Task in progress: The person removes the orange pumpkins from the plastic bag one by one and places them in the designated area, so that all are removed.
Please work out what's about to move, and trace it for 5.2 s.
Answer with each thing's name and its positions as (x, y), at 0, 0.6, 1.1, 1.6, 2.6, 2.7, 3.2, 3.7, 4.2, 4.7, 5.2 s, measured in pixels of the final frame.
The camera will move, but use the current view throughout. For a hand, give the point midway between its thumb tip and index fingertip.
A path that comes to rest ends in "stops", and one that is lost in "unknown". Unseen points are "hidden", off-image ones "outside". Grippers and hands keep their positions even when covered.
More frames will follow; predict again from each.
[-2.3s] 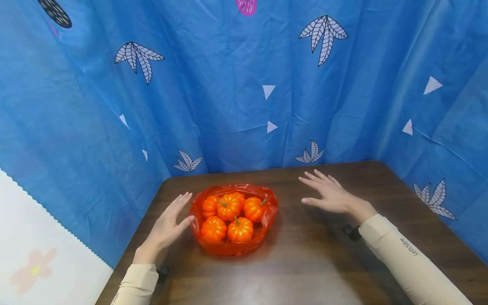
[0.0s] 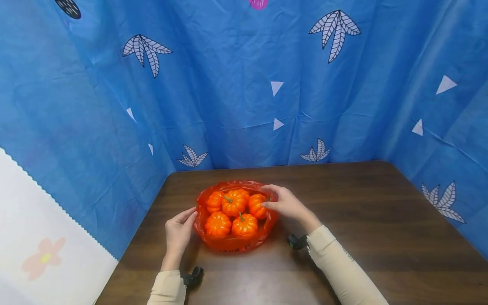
small orange pumpkin: (258, 206) (259, 206) (260, 205) (259, 206) (259, 202) (260, 201) (266, 193) (275, 187) (288, 183) (306, 185) (308, 190)
right hand: (261, 198) (262, 199) (266, 201) (264, 205) (261, 204) (261, 203) (269, 194) (281, 187) (294, 183) (311, 185) (312, 190)

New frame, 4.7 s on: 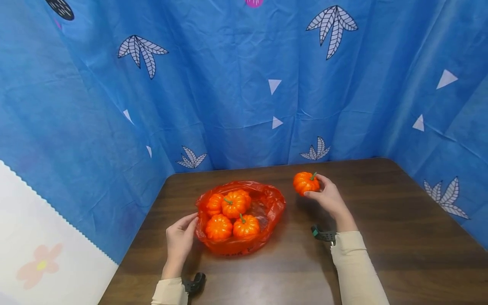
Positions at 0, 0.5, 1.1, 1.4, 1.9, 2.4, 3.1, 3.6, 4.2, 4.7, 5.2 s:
right hand: (312, 184) (313, 189) (311, 193) (309, 193) (310, 192) (313, 183) (273, 189) (253, 205) (249, 217) (248, 223) (248, 225)

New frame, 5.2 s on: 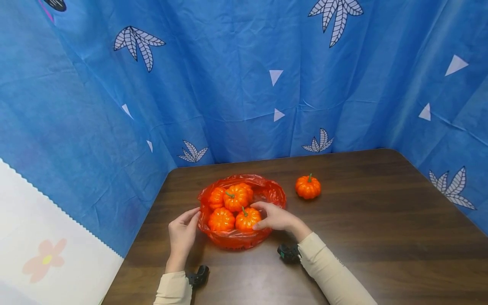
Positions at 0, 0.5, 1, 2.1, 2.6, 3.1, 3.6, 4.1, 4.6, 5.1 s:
small orange pumpkin: (249, 220) (248, 220) (246, 219) (249, 205) (258, 196) (269, 187) (280, 180) (293, 173) (307, 167) (317, 167)
right hand: (250, 219) (250, 219) (249, 217) (253, 202) (262, 193) (275, 183) (287, 176) (300, 170) (316, 163) (326, 162)

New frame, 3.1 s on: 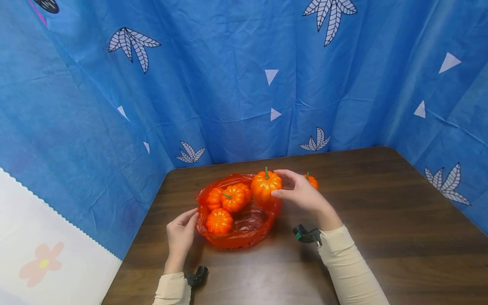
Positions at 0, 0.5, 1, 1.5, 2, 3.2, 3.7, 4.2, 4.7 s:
small orange pumpkin: (266, 186) (277, 179) (290, 172) (304, 166) (314, 166) (328, 172) (331, 175) (332, 180) (331, 182)
right hand: (272, 183) (284, 176) (297, 169) (313, 162) (322, 161) (338, 169) (341, 173) (341, 178) (340, 180)

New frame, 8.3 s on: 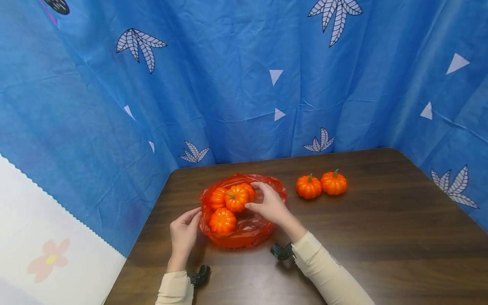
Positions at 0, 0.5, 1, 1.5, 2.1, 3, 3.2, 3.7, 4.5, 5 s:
small orange pumpkin: (237, 198) (237, 198) (237, 198) (237, 199) (238, 199) (239, 201) (239, 201) (240, 201) (242, 197) (251, 190)
right hand: (247, 196) (246, 198) (245, 198) (244, 201) (243, 201) (245, 201) (245, 201) (246, 201) (249, 197) (258, 190)

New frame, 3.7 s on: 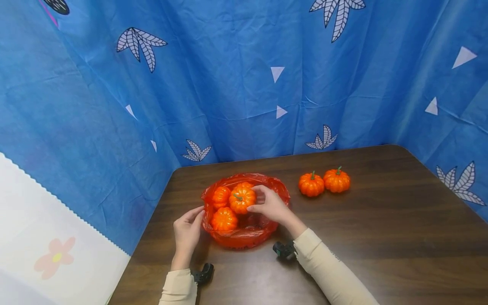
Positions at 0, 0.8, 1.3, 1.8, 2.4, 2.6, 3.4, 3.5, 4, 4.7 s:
small orange pumpkin: (242, 199) (244, 196) (252, 189) (261, 181) (273, 175) (278, 172) (300, 165) (303, 164) (317, 162) (337, 160)
right hand: (248, 200) (250, 196) (260, 188) (269, 180) (282, 174) (287, 171) (310, 163) (314, 162) (329, 161) (350, 160)

